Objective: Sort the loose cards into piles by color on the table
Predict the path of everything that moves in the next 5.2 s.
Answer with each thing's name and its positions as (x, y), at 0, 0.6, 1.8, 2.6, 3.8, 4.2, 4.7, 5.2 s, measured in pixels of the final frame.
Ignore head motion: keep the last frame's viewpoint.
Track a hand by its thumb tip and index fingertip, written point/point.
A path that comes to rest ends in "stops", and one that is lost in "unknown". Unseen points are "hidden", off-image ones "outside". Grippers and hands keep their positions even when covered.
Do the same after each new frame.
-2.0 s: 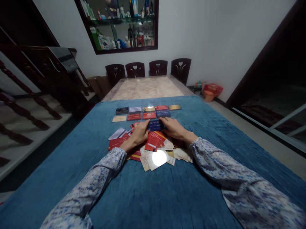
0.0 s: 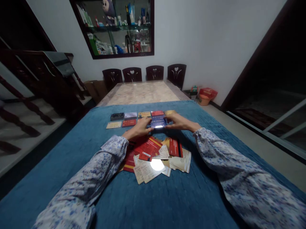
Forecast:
left hand: (152, 129)/(153, 122) (153, 123)/(154, 118) (153, 123)/(153, 120) (153, 123)/(154, 119) (153, 123)/(154, 119) (157, 129)/(158, 124) (169, 142)/(165, 137) (171, 142)/(167, 138)
right hand: (165, 127)/(163, 123) (166, 122)/(164, 117) (165, 122)/(163, 119) (165, 122)/(163, 119) (173, 119)/(167, 119) (174, 128)/(170, 128) (174, 142)/(166, 141) (175, 140)/(170, 136)

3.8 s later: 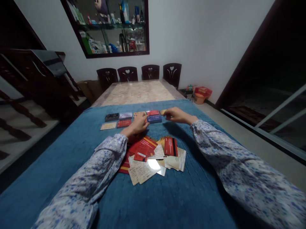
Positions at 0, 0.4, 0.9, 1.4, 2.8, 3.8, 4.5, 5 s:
dark red card with gold text: (171, 146) (171, 146) (170, 146) (169, 142) (169, 138) (168, 133) (168, 131) (167, 129)
left hand: (148, 123)/(150, 119) (153, 129)/(154, 124) (164, 142)/(161, 137) (166, 142)/(163, 138) (164, 141)/(161, 142) (160, 131)/(160, 134) (158, 129)/(161, 130) (156, 130)/(161, 128)
right hand: (168, 119)/(163, 119) (170, 127)/(165, 127) (169, 142)/(161, 140) (170, 140)/(165, 136) (174, 141)/(170, 139) (175, 130)/(170, 128) (176, 130)/(171, 126) (175, 132)/(170, 125)

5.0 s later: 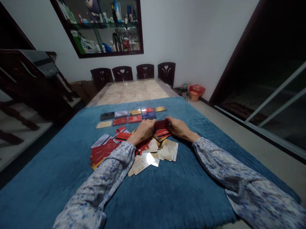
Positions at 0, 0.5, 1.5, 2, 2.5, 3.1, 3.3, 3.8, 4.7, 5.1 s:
dark red card with gold text: (161, 125) (159, 124) (159, 125) (159, 124) (159, 124) (160, 124) (159, 125) (154, 126) (132, 126) (125, 125)
left hand: (150, 127)/(155, 125) (151, 126)/(155, 124) (154, 129)/(154, 126) (153, 130)/(154, 126) (154, 129)/(154, 125) (154, 129)/(154, 125) (153, 130)/(153, 126) (147, 131)/(148, 127) (126, 132)/(128, 128) (119, 130)/(120, 126)
right hand: (169, 127)/(164, 121) (167, 125)/(162, 121) (167, 127)/(161, 123) (168, 128)/(161, 120) (167, 127)/(161, 121) (166, 127)/(162, 122) (166, 128)/(162, 123) (161, 129)/(157, 124) (140, 129)/(139, 126) (132, 127)/(132, 123)

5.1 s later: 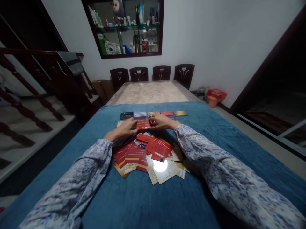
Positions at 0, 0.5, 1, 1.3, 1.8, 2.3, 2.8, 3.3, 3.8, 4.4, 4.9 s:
dark red card with gold text: (143, 125) (138, 122) stops
right hand: (151, 129)/(150, 123) (146, 125)/(146, 121) (146, 125)/(146, 122) (146, 125)/(147, 123) (146, 125)/(146, 123) (146, 125)/(145, 122) (147, 125)/(146, 122) (146, 125)/(146, 122) (148, 123)/(146, 119) (159, 126)/(157, 122) (162, 140)/(160, 136)

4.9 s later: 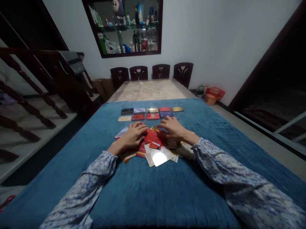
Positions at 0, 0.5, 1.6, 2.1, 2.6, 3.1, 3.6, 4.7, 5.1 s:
red card with round logo: (153, 137) (152, 138) (153, 138) (154, 137) (154, 135) (154, 132) stops
left hand: (143, 137)/(150, 130) (146, 143)/(154, 135) (149, 141)/(154, 140) (149, 136)/(156, 136) (148, 135)/(153, 134) (146, 135)/(151, 128) (147, 135)/(152, 127) (147, 137)/(150, 126) (147, 137)/(150, 128)
right hand: (159, 133)/(158, 129) (155, 147)/(157, 138) (160, 143)/(160, 141) (162, 134)/(160, 136) (164, 132)/(157, 130) (161, 132)/(157, 127) (162, 134)/(156, 127) (161, 135)/(158, 127) (161, 136)/(159, 129)

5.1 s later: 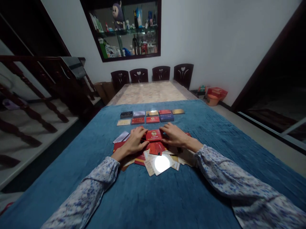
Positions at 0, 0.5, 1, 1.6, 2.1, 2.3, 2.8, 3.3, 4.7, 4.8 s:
red card with round logo: (153, 135) (154, 129) (152, 121) stops
left hand: (147, 142)/(149, 132) (148, 136)/(149, 128) (147, 126)/(149, 120) stops
right hand: (162, 140)/(160, 133) (161, 134)/(161, 129) (159, 126)/(158, 120) (159, 123)/(158, 119) (159, 123)/(158, 120) (159, 123)/(158, 120) (159, 122)/(158, 120) (160, 122)/(158, 121) (158, 121)/(157, 118) (158, 120)/(157, 118)

